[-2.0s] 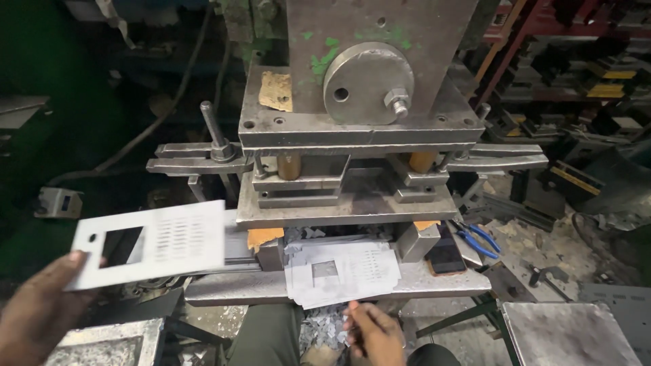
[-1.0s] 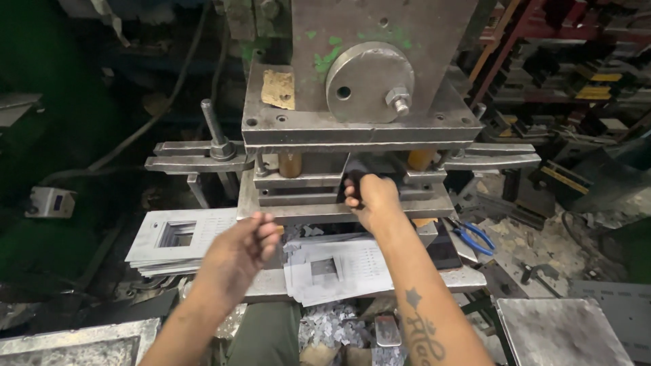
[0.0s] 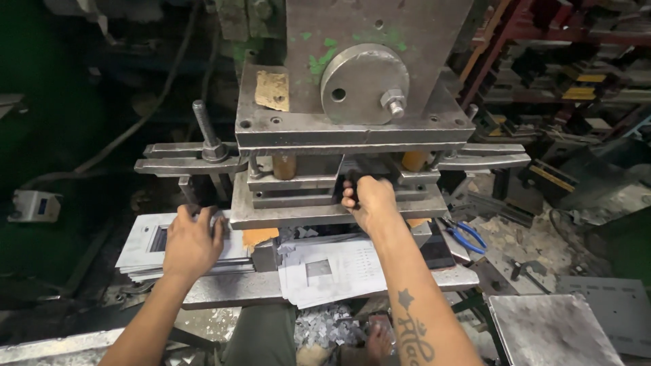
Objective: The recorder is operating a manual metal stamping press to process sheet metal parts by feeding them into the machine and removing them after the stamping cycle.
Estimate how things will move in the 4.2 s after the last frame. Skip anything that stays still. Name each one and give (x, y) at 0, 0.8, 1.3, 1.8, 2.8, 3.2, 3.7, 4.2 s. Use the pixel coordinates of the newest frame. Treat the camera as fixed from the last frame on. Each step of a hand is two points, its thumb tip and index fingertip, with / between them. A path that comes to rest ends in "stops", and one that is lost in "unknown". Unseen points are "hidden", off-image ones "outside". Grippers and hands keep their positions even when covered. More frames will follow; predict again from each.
slotted sheet metal plate: (354, 171) (351, 175) (348, 185) (335, 271) stops
slotted sheet metal plate: (185, 238) (185, 238) (185, 238) (162, 254) (356, 210) (353, 178) (353, 167) (354, 167)
left hand: (220, 222)/(213, 213) (220, 221)/(212, 213) (225, 227)/(213, 214) (179, 282)/(195, 247) (257, 267)/(254, 244) (211, 241)/(202, 229) (222, 242)/(208, 226) (223, 243)/(209, 226)
right hand: (354, 184)/(351, 176) (355, 185)/(352, 175) (358, 202)/(356, 201) (358, 292)/(351, 302) (348, 226)/(331, 211) (353, 202)/(344, 199) (364, 189)/(354, 178) (362, 189)/(354, 176)

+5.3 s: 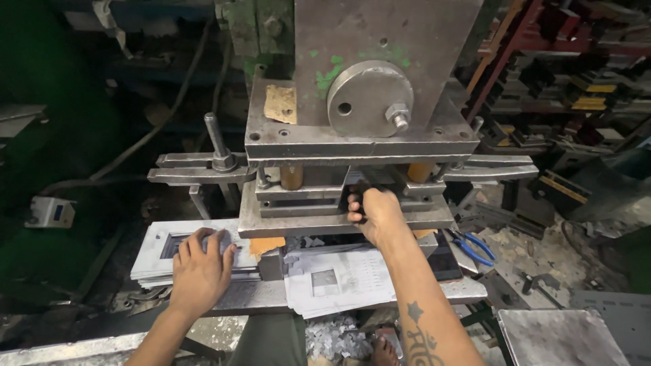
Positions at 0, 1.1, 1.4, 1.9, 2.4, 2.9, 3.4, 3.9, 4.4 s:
slotted sheet metal plate: (359, 177) (347, 277) (339, 279) stops
slotted sheet metal plate: (194, 245) (192, 248) (165, 266) (165, 253) (178, 255) (213, 265) (357, 190) (358, 177) (360, 176)
slotted sheet metal plate: hidden hidden hidden hidden hidden (180, 239) (180, 239) (180, 239) (196, 246)
left hand: (231, 250)/(218, 233) (222, 276)/(219, 236) (167, 287)/(191, 256) (188, 275)/(182, 245) (112, 280)/(106, 287) (124, 293)/(134, 286) (283, 221)/(301, 226) (214, 243)/(229, 240) (215, 238)/(210, 234)
right hand: (362, 196)/(354, 190) (372, 303)/(367, 302) (358, 300)/(349, 318) (347, 317)/(336, 334) (345, 320)/(334, 334) (324, 327)/(313, 327) (355, 209)/(345, 211) (370, 193)/(365, 184) (364, 199)/(357, 190)

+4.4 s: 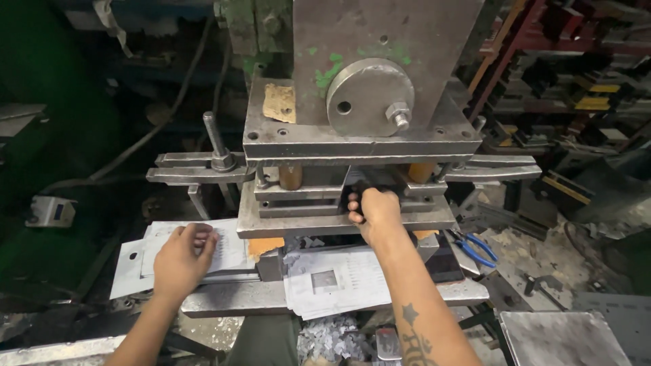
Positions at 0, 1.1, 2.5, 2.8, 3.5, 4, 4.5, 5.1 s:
slotted sheet metal plate: (359, 177) (355, 187) (338, 280) stops
slotted sheet metal plate: (193, 249) (192, 248) (285, 320) (334, 301) (356, 197) (357, 180) stops
left hand: (214, 240)/(209, 236) (215, 240)/(208, 236) (297, 362)/(297, 310) (322, 336)/(311, 301) (231, 247)/(214, 232) (231, 251)/(209, 232) stops
right hand: (364, 200)/(357, 191) (364, 196)/(361, 189) (275, 364)/(299, 306) (335, 315)/(355, 279) (353, 219)/(344, 214) (373, 198)/(365, 193) (369, 203)/(360, 190) (361, 195)/(352, 195)

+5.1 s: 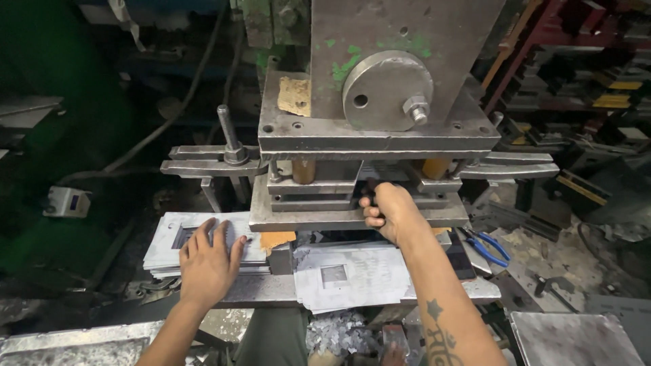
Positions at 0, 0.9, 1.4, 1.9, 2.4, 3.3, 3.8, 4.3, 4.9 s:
slotted sheet metal plate: (372, 173) (371, 181) (354, 263) (354, 275) stops
slotted sheet metal plate: (204, 239) (204, 239) (204, 239) (208, 236) (242, 299) (377, 176) (378, 171) (375, 170) (371, 176)
left hand: (242, 242)/(221, 224) (242, 241)/(222, 223) (245, 251)/(222, 223) (193, 266)/(204, 232) (222, 352)/(242, 312) (248, 286)/(220, 229) stops
right hand: (375, 190)/(366, 190) (378, 195)/(367, 188) (382, 291)/(377, 299) (377, 299)/(369, 321) outside/(289, 330) (381, 199)/(367, 195) (386, 196)/(376, 184) (378, 187)/(369, 185) (381, 193)/(370, 182)

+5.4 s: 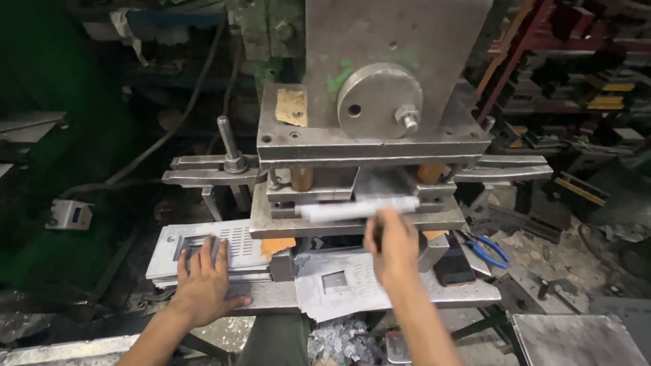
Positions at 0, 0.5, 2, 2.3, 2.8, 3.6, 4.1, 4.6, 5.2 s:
slotted sheet metal plate: (361, 201) (353, 282) stops
slotted sheet metal plate: (209, 249) (212, 247) (370, 192) (377, 189) (371, 178) stops
left hand: (249, 299)/(219, 241) (196, 276)/(204, 253) (239, 287)/(217, 236) (241, 300)/(220, 240) (242, 308)/(218, 242) (248, 309)/(215, 240) (249, 309)/(214, 241) (253, 309)/(217, 241) (254, 309)/(220, 241)
right hand: (380, 215)/(377, 216) (374, 307)/(364, 321) (395, 204)/(391, 203) (375, 210)/(366, 209) (383, 199)/(374, 187) (376, 200)/(364, 197) (375, 199)/(361, 195) (375, 194)/(365, 194) (377, 194)/(366, 195)

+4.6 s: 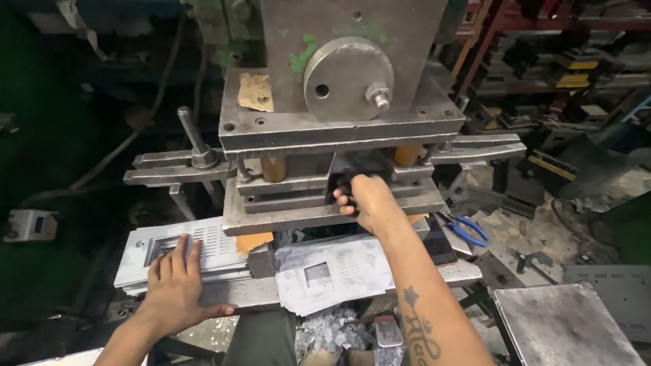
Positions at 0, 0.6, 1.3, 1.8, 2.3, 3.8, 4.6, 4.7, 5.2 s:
slotted sheet metal plate: (347, 166) (348, 165) (347, 162) (349, 162) (347, 161) (331, 270) (329, 276) stops
right hand: (350, 181)/(340, 183) (352, 181)/(341, 183) (352, 184)/(339, 182) (353, 184)/(341, 183) (355, 181)/(340, 179) (350, 285)/(344, 290) (360, 302)/(362, 306) (389, 302)/(391, 312) (393, 284)/(394, 284)

